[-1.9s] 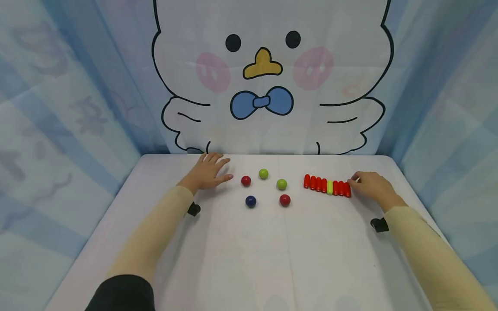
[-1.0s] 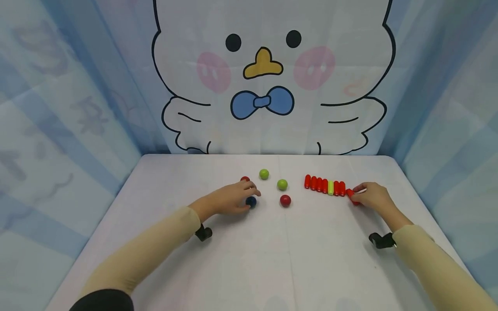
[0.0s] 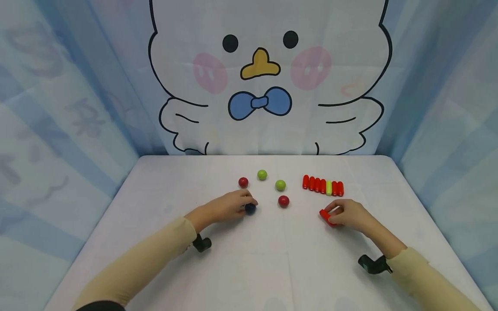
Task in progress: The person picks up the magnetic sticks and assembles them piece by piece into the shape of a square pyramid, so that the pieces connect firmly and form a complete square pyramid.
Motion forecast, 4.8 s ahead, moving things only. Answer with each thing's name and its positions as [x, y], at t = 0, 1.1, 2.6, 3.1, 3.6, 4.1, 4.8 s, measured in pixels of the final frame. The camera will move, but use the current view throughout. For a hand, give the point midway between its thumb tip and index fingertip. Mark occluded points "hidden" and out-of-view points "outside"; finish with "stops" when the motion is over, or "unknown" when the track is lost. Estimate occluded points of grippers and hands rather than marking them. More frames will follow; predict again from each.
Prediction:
dark blue magnetic ball: [250, 208] [258, 223] stops
red magnetic stick: [327, 218] [290, 226] [277, 226] [275, 225] stops
red magnetic ball: [283, 201] [283, 201] [283, 201] [284, 201] [287, 203] [294, 210] [291, 219]
left hand: [253, 209] [260, 224] stops
right hand: [328, 216] [292, 225] [286, 204] [280, 201] [285, 204] [293, 213] [292, 217]

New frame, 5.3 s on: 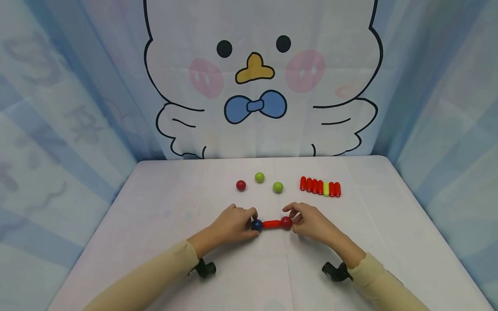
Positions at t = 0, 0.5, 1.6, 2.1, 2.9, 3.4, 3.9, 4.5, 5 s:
dark blue magnetic ball: [257, 225] [257, 223] hidden hidden [253, 238] [256, 239] [261, 241] stops
red magnetic stick: [272, 225] [272, 224] [277, 225] [274, 224] [261, 227] [262, 228] [264, 228] stops
red magnetic ball: [286, 223] [286, 223] [287, 225] [283, 223] [270, 214] stops
red magnetic stick: [338, 189] [338, 189] [337, 189] [340, 191] [326, 204] [301, 209] [287, 214] [280, 214] [280, 215]
left hand: [258, 226] [264, 223] [282, 221] [277, 224] [267, 221] stops
right hand: [289, 220] [295, 216] [339, 187] [343, 192] [329, 205] [304, 209] [290, 214] [283, 213] [283, 213]

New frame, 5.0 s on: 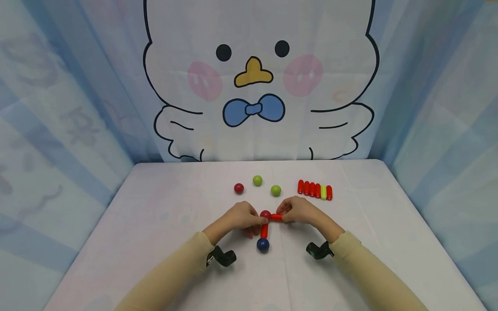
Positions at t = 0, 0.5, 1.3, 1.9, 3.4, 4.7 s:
green magnetic ball: [275, 191] [275, 191] [275, 191] [277, 189] [292, 210] [286, 210]
left hand: [265, 224] [270, 213] [268, 214] [267, 214] stops
right hand: [281, 216] [281, 216] [278, 190] [275, 189] [290, 210] [317, 199]

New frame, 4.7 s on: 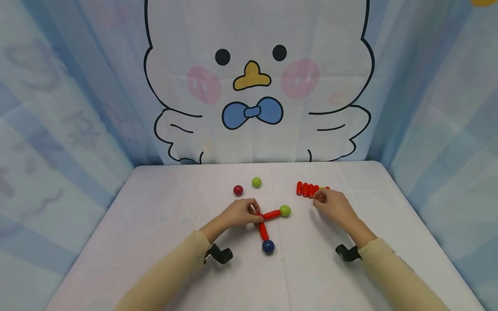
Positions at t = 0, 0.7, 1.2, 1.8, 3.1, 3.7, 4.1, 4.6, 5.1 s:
dark blue magnetic ball: [268, 247] [286, 241] [290, 237] stops
red magnetic stick: [264, 232] [271, 235] [274, 236] stops
red magnetic ball: [259, 218] [256, 230] [259, 236] [259, 236] [261, 234] stops
red magnetic stick: [272, 215] [263, 216] [260, 219] stops
green magnetic ball: [285, 211] [267, 205] [260, 207] stops
red magnetic stick: hidden [328, 192] [327, 192] [328, 192] [324, 199] [309, 204] [298, 205] [284, 207] [276, 208]
left hand: [263, 216] [259, 225] [260, 232] [259, 231] [263, 218] stops
right hand: [315, 200] [328, 192] [328, 193] [328, 193] [323, 202] [309, 206] [298, 207] [286, 208] [278, 207]

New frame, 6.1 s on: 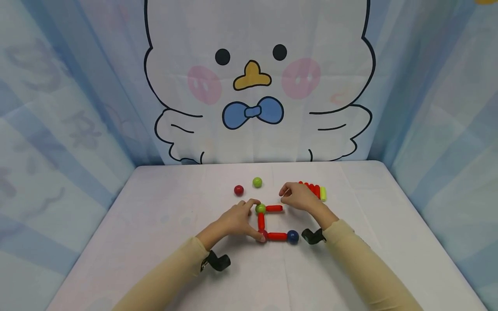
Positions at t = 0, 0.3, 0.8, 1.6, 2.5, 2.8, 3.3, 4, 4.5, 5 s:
green magnetic ball: [258, 182] [258, 182] [258, 182] [258, 182] [274, 187] [281, 191] [291, 198] [288, 207] stops
right hand: [282, 198] [296, 190] [292, 184] [263, 178] [274, 188] [281, 191] [292, 199] [287, 207] [288, 209] [312, 191]

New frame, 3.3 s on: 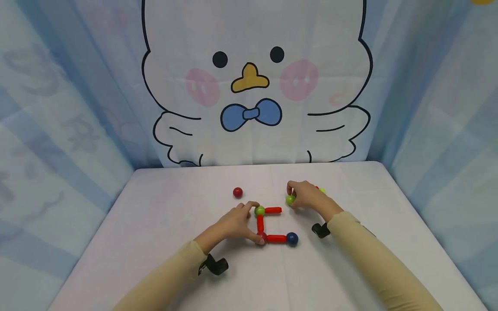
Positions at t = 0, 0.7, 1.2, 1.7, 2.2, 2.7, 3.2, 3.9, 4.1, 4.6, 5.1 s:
dark blue magnetic ball: [292, 238] [292, 238] [292, 238] [292, 238] [292, 239] [291, 236] [289, 231] [289, 223] [288, 222] [287, 219] [284, 216]
red magnetic stick: [276, 238] [276, 238] [276, 238] [276, 238] [278, 243] [278, 241] [278, 239] [284, 236] [285, 236] [286, 233] [285, 230]
red magnetic ball: [262, 238] [262, 238] [262, 237] [261, 240] [263, 247] [263, 247] [265, 248] [280, 250] [283, 250] [286, 248] [286, 245]
red magnetic stick: [260, 224] [260, 224] [259, 223] [259, 227] [258, 232] [256, 233] [255, 236] [265, 244] [267, 247] stops
green magnetic ball: [260, 211] [259, 211] [259, 211] [258, 212] [255, 220] [250, 223] [246, 225] [249, 238] [251, 242] stops
red magnetic stick: [273, 210] [273, 210] [273, 210] [273, 210] [269, 215] [264, 215] [259, 216] [257, 223] [255, 228] stops
green magnetic ball: [290, 200] [287, 209] [286, 210] [285, 210] [281, 212] [275, 210] [268, 210] [260, 213] [258, 216] stops
yellow-green magnetic stick: [322, 190] [322, 190] [322, 190] [322, 192] [322, 194] [326, 192] [304, 188] [276, 201] [273, 203] [269, 211] [272, 214]
left hand: [263, 222] [263, 222] [263, 222] [261, 214] [266, 212] [261, 216] [256, 218] [256, 226] stops
right hand: [291, 200] [286, 209] [287, 210] [311, 192] [325, 193] [328, 192] [307, 189] [281, 201] [278, 203] [273, 209] [275, 211]

